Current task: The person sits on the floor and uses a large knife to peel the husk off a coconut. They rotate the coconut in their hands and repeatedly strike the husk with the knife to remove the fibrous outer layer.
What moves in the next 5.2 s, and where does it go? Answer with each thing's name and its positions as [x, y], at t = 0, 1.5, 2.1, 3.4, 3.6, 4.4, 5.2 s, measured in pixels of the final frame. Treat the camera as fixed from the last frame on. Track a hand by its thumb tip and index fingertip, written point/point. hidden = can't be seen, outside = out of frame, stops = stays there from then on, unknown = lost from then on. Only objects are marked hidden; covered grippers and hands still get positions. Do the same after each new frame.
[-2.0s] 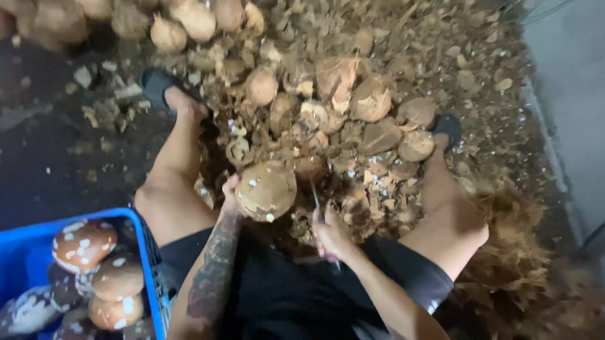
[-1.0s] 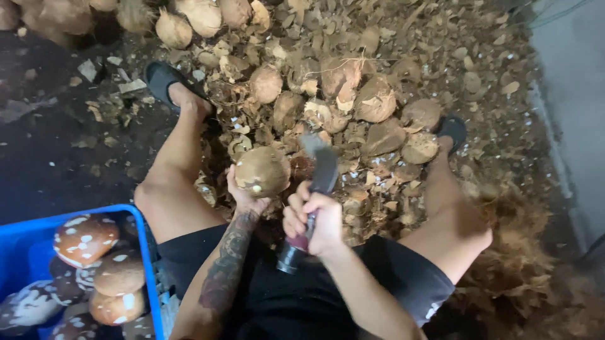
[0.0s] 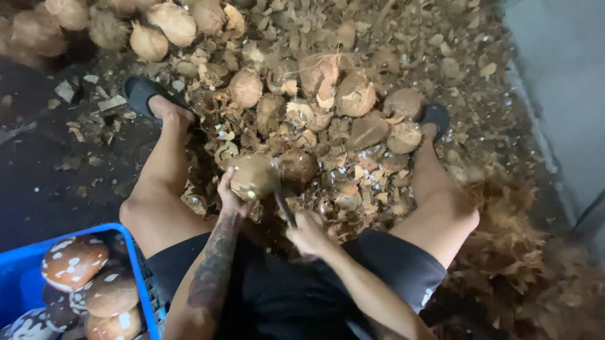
round tan coconut: [253, 177] [268, 177] [259, 173] [261, 181] [261, 181] [260, 180] [246, 175]
large knife with red handle: [285, 208] [299, 203] [281, 210] [319, 230] [294, 208] [303, 216] [303, 195]
left hand: [234, 168]/[247, 164] [248, 165]/[258, 161] [242, 169]/[253, 156] [243, 166]/[262, 173] [243, 167]/[260, 167] [231, 162]/[254, 158] [217, 164]/[243, 157]
right hand: [293, 227]/[296, 233] [296, 225]/[298, 230] [281, 243]/[283, 241] [300, 243]/[303, 241] [299, 237]/[302, 237] [301, 226]/[301, 230] [300, 226]/[302, 225]

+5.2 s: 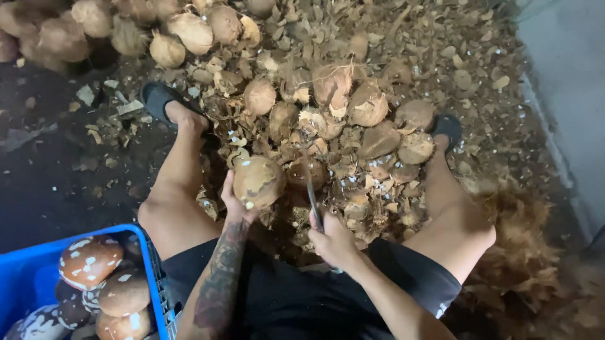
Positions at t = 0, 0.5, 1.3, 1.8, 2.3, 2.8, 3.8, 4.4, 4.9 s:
round tan coconut: [258, 181] [255, 179] [261, 185] [265, 192] [259, 198] [260, 184] [269, 185] [264, 188] [261, 194]
large knife with red handle: [314, 203] [313, 205] [375, 274] [323, 199] [309, 215] [319, 242] [315, 207] [310, 205] [297, 208]
left hand: [230, 170]/[255, 164] [227, 170]/[251, 163] [238, 171]/[259, 166] [245, 173]/[263, 173] [230, 181]/[254, 171] [231, 172]/[253, 164] [248, 177]/[267, 169] [236, 176]/[258, 172] [231, 179]/[262, 170]
right hand: [310, 234]/[312, 233] [312, 237]/[314, 234] [318, 235]/[337, 235] [308, 238]/[311, 237] [309, 235]/[309, 235] [309, 234]/[312, 244] [298, 265]/[309, 263] [301, 237]/[305, 237] [299, 236]/[301, 235]

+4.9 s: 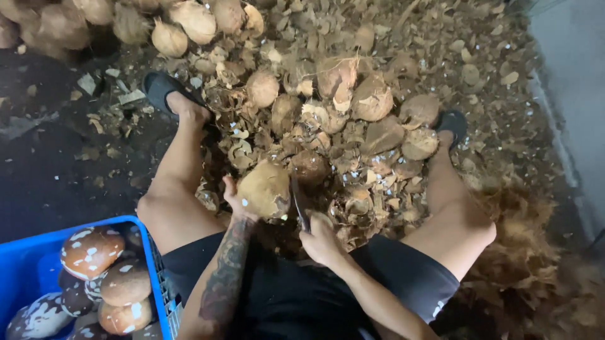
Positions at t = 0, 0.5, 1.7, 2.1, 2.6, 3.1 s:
large knife with red handle: [300, 206] [298, 215] [315, 212] [298, 197] [317, 190] [295, 206]
left hand: [234, 176]/[266, 167] [236, 175]/[255, 168] [237, 168]/[256, 165] [239, 171]/[268, 166] [244, 167]/[275, 166] [253, 171]/[272, 170]
right hand: [301, 234]/[303, 233] [303, 244]/[307, 250] [304, 239]/[304, 237] [305, 234]/[308, 217] [316, 221]/[321, 205] [315, 242]/[313, 220]

